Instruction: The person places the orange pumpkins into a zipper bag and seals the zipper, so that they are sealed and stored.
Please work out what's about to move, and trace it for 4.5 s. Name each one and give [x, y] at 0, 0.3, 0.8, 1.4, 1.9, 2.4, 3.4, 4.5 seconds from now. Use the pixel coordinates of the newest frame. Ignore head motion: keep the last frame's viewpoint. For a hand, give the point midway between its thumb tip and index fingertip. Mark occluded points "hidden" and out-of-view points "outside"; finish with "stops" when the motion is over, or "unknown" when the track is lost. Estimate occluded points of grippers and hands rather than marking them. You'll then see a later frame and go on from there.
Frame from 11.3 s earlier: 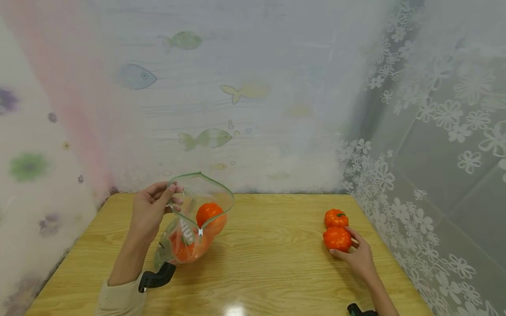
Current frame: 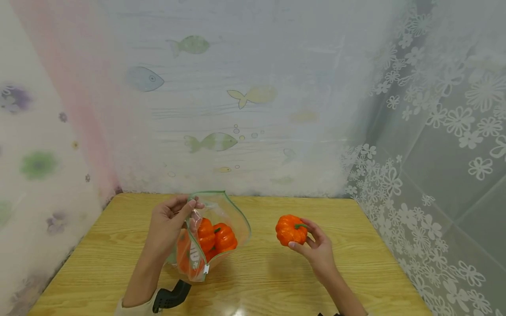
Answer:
clear zipper bag with green seal: [208, 236] [207, 236] [204, 237] [196, 244] [197, 246] [200, 243] [208, 245] [211, 249]
small orange pumpkin: [292, 231] [276, 230] [249, 228] [221, 236] [221, 237] [223, 232] [219, 251] [221, 255]
left hand: [195, 201] [195, 201] [196, 201] [200, 204] [205, 202] [208, 201] [205, 203] [210, 209]
right hand: [292, 230] [277, 230] [252, 227] [223, 231] [217, 232] [216, 228] [227, 228] [236, 205]

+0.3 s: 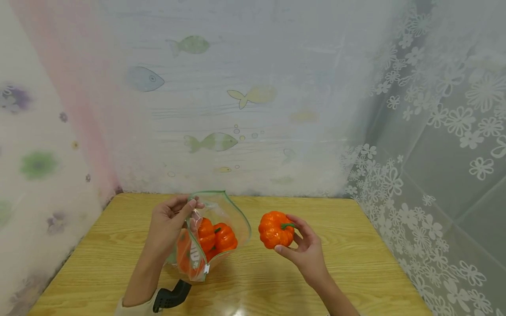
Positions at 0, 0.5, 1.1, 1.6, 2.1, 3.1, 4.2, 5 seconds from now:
clear zipper bag with green seal: [208, 236] [205, 237] [197, 244] [198, 246] [201, 243] [209, 245] [212, 249] [212, 250]
small orange pumpkin: [277, 230] [250, 228] [222, 236] [222, 237] [224, 232] [219, 251] [221, 255] [220, 257]
left hand: [196, 201] [196, 201] [201, 204] [206, 202] [209, 201] [206, 203] [210, 209] [213, 209]
right hand: [278, 230] [252, 227] [224, 231] [217, 232] [217, 228] [228, 228] [237, 205] [229, 219]

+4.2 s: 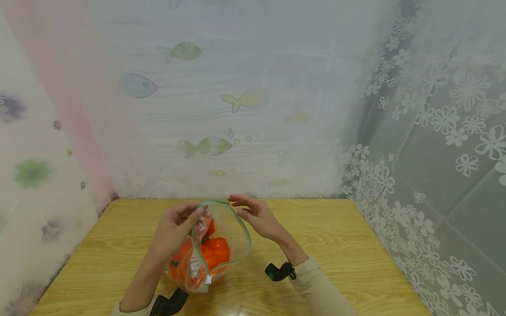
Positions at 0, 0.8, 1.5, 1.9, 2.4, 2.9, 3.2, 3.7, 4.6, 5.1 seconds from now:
clear zipper bag with green seal: [206, 248] [206, 249] [205, 245] [215, 238] [221, 227] [221, 228] [223, 235] [218, 225] [218, 226] [220, 234]
small orange pumpkin: [215, 253] [214, 255] [213, 246] [219, 240] [227, 236] [229, 230] [229, 237] [226, 225] [231, 227] [233, 235]
left hand: [204, 209] [206, 209] [199, 212] [186, 224] [185, 233] [168, 203] [170, 201] [170, 192] [163, 190] [167, 198]
right hand: [231, 205] [223, 218] [231, 201] [241, 191] [250, 182] [260, 172] [264, 178] [270, 182] [264, 182] [266, 184]

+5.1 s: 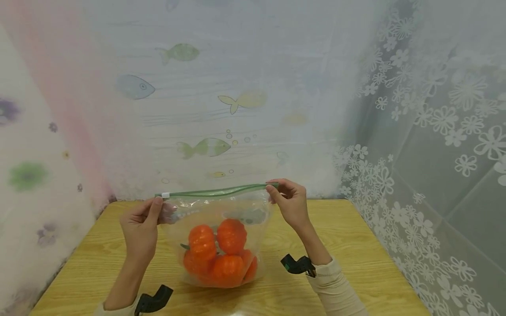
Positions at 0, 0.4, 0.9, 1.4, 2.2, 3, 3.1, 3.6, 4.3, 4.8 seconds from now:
clear zipper bag with green seal: [219, 236] [224, 246] [220, 245] [220, 247] [224, 249] [224, 250] [224, 250] [222, 249] [218, 245] [214, 243]
small orange pumpkin: [202, 241] [205, 249] [203, 249] [204, 250] [205, 253] [206, 255] [206, 254] [204, 253] [202, 248] [198, 247]
small orange pumpkin: [232, 237] [236, 245] [235, 247] [233, 250] [232, 250] [234, 249] [233, 248] [231, 247] [227, 243] [223, 242]
left hand: [164, 200] [171, 203] [171, 199] [173, 200] [174, 203] [175, 204] [174, 204] [170, 204] [165, 202] [164, 200]
right hand: [265, 185] [263, 181] [239, 188] [202, 196] [180, 201] [181, 204] [180, 203] [178, 203] [187, 199] [190, 198]

